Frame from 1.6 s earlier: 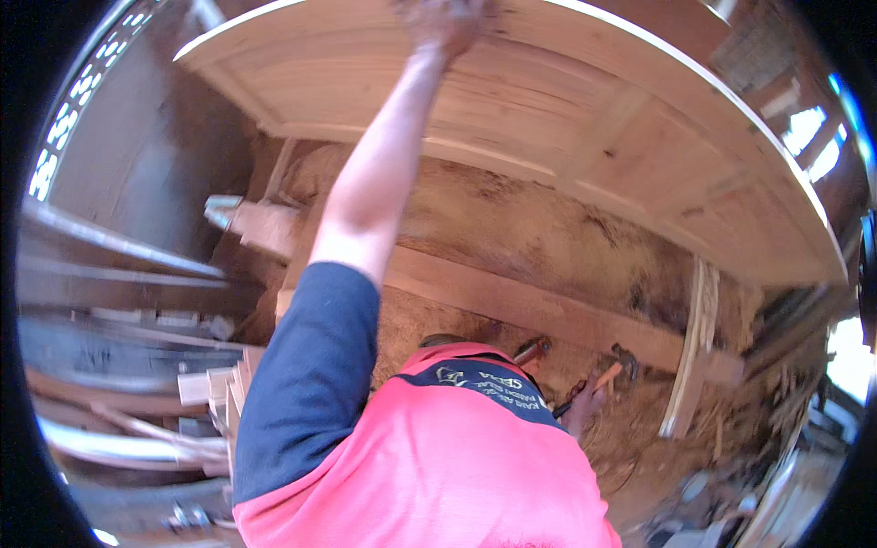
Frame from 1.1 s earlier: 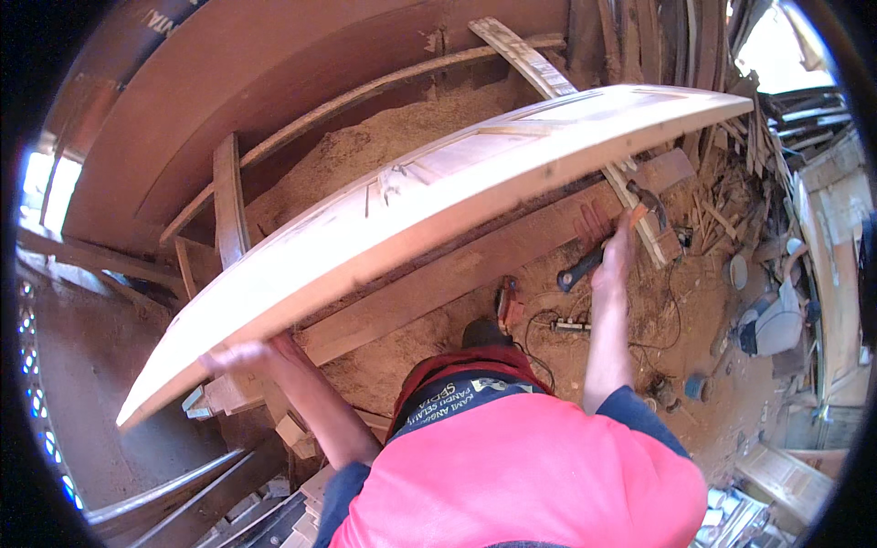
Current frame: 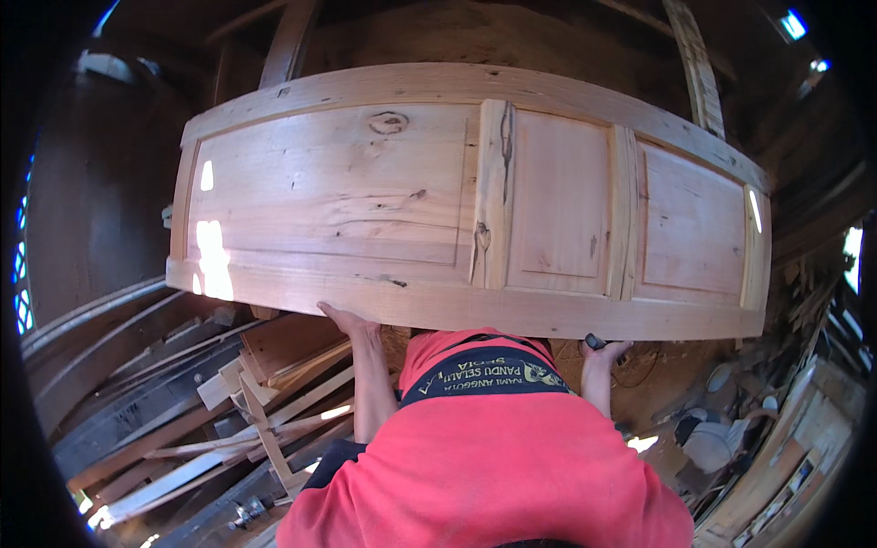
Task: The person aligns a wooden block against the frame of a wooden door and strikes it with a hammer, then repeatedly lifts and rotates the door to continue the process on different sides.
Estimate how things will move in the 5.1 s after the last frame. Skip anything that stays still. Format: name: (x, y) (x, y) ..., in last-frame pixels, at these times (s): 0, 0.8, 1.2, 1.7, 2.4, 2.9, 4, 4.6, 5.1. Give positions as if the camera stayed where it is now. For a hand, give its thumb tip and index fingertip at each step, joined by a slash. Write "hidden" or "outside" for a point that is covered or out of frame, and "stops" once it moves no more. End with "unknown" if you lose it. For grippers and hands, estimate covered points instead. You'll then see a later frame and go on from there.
wooden panel door: (466, 199) (463, 206) (471, 197) (471, 193) (515, 194) stops
claw hammer: (593, 341) (617, 332) (614, 340) (585, 333) (564, 326) (585, 347) (569, 348) (578, 334) (601, 313)
small wooden block: (268, 307) (268, 307) (285, 332) (308, 363) (380, 271) (445, 238) (557, 291) (555, 289) (561, 281)
left hand: (319, 304)/(338, 280) (299, 304)/(286, 311) (274, 300)/(256, 298) (319, 350)/(303, 367) (385, 270)/(347, 257) (444, 258)/(423, 219) (532, 288)/(539, 266) (533, 290)/(539, 266) (528, 286)/(525, 250)
right hand: (635, 328)/(622, 308) (648, 327)/(629, 312) (647, 325)/(630, 308) (623, 323)/(606, 303) (609, 320)/(593, 309) (609, 335)/(595, 334) (563, 355)/(574, 346) (576, 343)/(589, 335) (593, 312)/(604, 314)

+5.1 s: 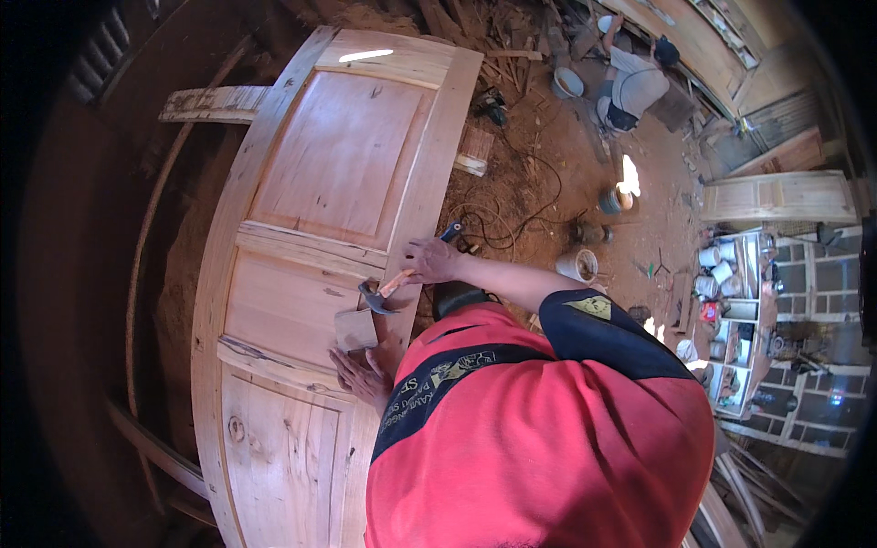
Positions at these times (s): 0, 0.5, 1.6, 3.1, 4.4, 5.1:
claw hammer: (404, 277) (396, 277) (388, 292) (406, 0) (308, 25) (294, 49)
left hand: (366, 352)/(333, 350) (362, 354)/(330, 353) (389, 289)/(385, 317) (355, 75)/(324, 89) (356, 76)/(330, 85) (355, 75)/(331, 85)
right hand: (402, 286)/(409, 270) (410, 221)/(415, 216) (498, 127)/(496, 129) (402, 2)/(402, 8) (309, 33)/(311, 32) (294, 58)/(294, 56)

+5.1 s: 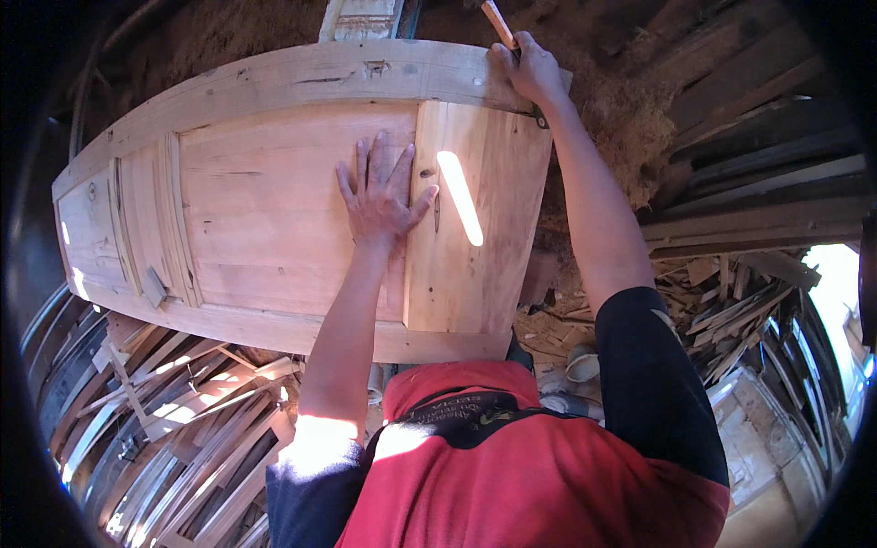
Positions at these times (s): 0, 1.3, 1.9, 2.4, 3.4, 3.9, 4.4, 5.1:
claw hammer: (510, 41) (582, 214) (583, 251) (564, 315) (509, 328) (337, 304) (307, 276) (313, 259)
left hand: (433, 187)/(408, 147) (431, 182)/(405, 139) (426, 176)/(397, 134) (426, 179)/(399, 131) (375, 330)/(356, 311) (343, 442)/(348, 437) (378, 423)/(386, 423) (196, 373)/(202, 364)
right hand: (495, 47)/(512, 43) (575, 223)/(563, 221) (583, 265)/(569, 264) (559, 330)/(547, 328) (490, 360)/(493, 362) (328, 314)/(338, 316) (315, 310)/(321, 288) (258, 262)/(269, 247)

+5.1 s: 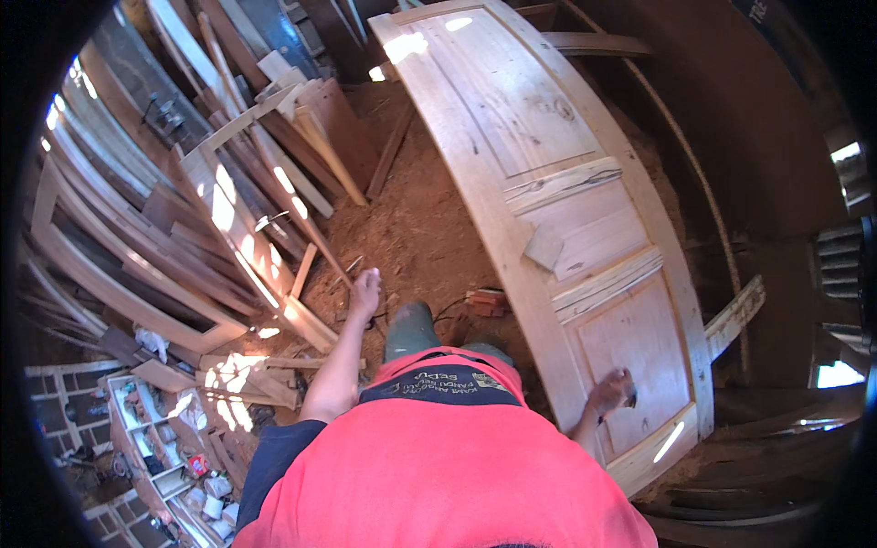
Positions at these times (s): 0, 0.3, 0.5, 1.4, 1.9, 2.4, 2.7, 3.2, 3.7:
wooden panel door: (569, 212) (569, 212) (569, 212) (506, 192) (502, 183) (507, 168) (511, 163) (529, 160) (561, 191)
left hand: (387, 270)/(390, 272) (427, 216)/(434, 227) (422, 156)/(432, 171) (422, 102)/(418, 132) (419, 104)/(418, 130) (421, 103)/(418, 130) (421, 100)/(417, 128) (423, 94)/(424, 121) (458, 100)/(443, 90)
right hand: (618, 371)/(624, 373) (579, 305)/(583, 305) (576, 267)/(580, 271) (637, 165)/(644, 180) (638, 172)/(642, 187) (638, 170)/(644, 182) (637, 167)/(643, 184) (631, 150)/(642, 155) (525, 364)/(529, 375)

